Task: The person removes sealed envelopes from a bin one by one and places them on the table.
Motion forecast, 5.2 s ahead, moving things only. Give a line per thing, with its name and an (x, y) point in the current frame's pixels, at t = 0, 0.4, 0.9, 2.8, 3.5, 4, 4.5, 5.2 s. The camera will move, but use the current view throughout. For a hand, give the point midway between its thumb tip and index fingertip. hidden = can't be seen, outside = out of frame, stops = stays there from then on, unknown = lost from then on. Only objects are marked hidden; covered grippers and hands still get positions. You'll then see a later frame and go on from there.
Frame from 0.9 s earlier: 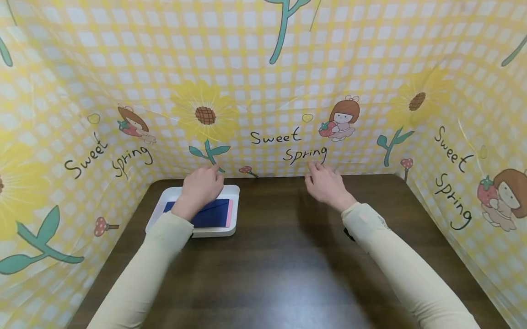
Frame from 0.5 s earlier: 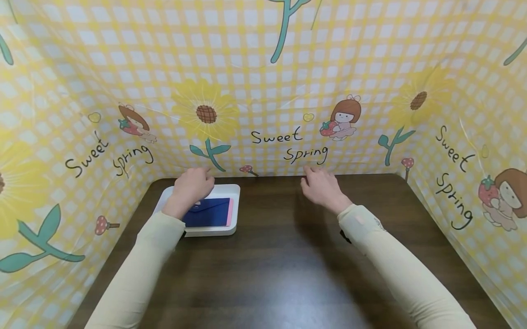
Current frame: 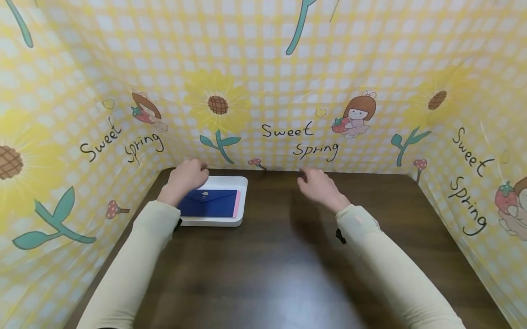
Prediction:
left hand: (200, 169) (185, 175) (176, 185) (170, 194) (172, 192) (170, 195) (173, 198) (177, 200)
right hand: (289, 173) (277, 178) (263, 184) (218, 203) (221, 204) stops

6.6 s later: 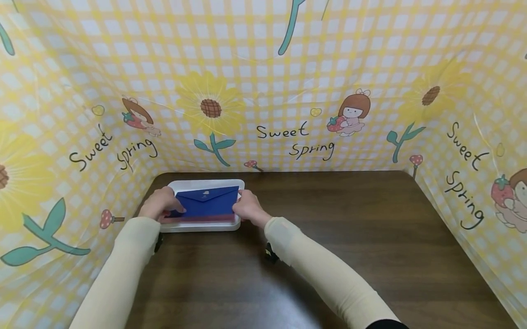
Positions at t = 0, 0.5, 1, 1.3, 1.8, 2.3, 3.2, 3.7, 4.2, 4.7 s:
dark blue envelope: (204, 202) (206, 201) (210, 196) (216, 194) (225, 193) (234, 192) (250, 188) (261, 187) (271, 186) (277, 187)
left hand: (172, 207) (171, 205) (178, 202) (182, 201) (190, 198) (198, 194) (212, 187) (211, 188) (207, 196) (195, 210)
right hand: (230, 197) (233, 197) (238, 193) (241, 194) (250, 191) (259, 191) (275, 188) (284, 188) (294, 189) (300, 189)

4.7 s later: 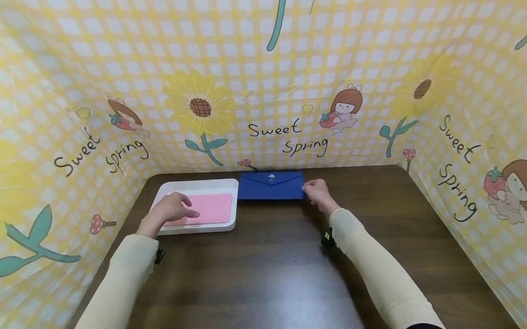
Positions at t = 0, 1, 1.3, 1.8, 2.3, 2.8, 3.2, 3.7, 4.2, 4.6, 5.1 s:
left hand: (188, 211) (185, 228) (183, 226) (177, 216) (163, 216) stops

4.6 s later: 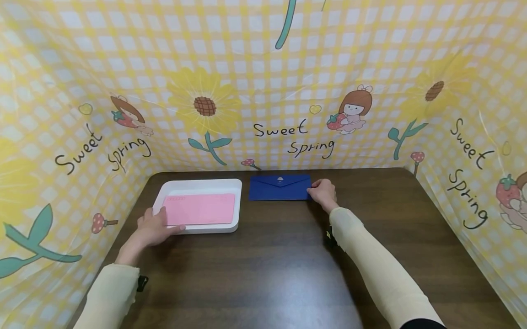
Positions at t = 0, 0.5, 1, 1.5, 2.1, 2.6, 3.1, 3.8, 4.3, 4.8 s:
left hand: (167, 217) (168, 218) (168, 218) (169, 217) (167, 217) (167, 217) (167, 217) (162, 207) (160, 199) (171, 199)
right hand: (300, 188) (300, 189) (299, 188) (292, 197) (290, 195) (290, 195) (289, 195) (287, 192) (277, 187) (253, 189)

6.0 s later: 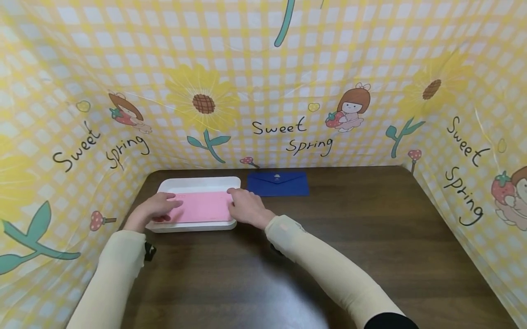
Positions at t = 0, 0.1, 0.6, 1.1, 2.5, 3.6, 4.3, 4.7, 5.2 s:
right hand: (221, 197) (220, 199) (216, 203) (213, 205) (213, 206) (217, 195) (216, 206) (218, 208) (220, 207)

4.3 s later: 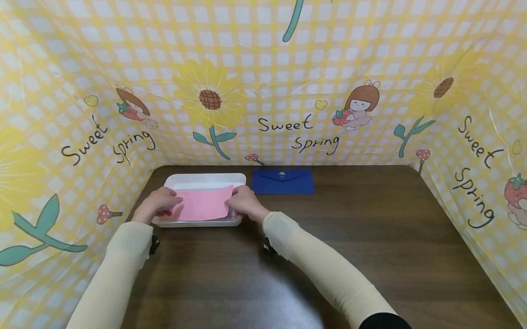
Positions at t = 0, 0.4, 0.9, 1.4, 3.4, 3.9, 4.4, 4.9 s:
pink envelope: (200, 204) (201, 202) (203, 202) (205, 201) (212, 198) (217, 197) (224, 196) (233, 194)
left hand: (171, 198) (169, 198) (169, 197) (170, 201) (166, 206) (170, 207) (179, 203) (187, 199)
right hand: (220, 203) (223, 205) (225, 204) (228, 204) (236, 197) (242, 198) (250, 198) (261, 197)

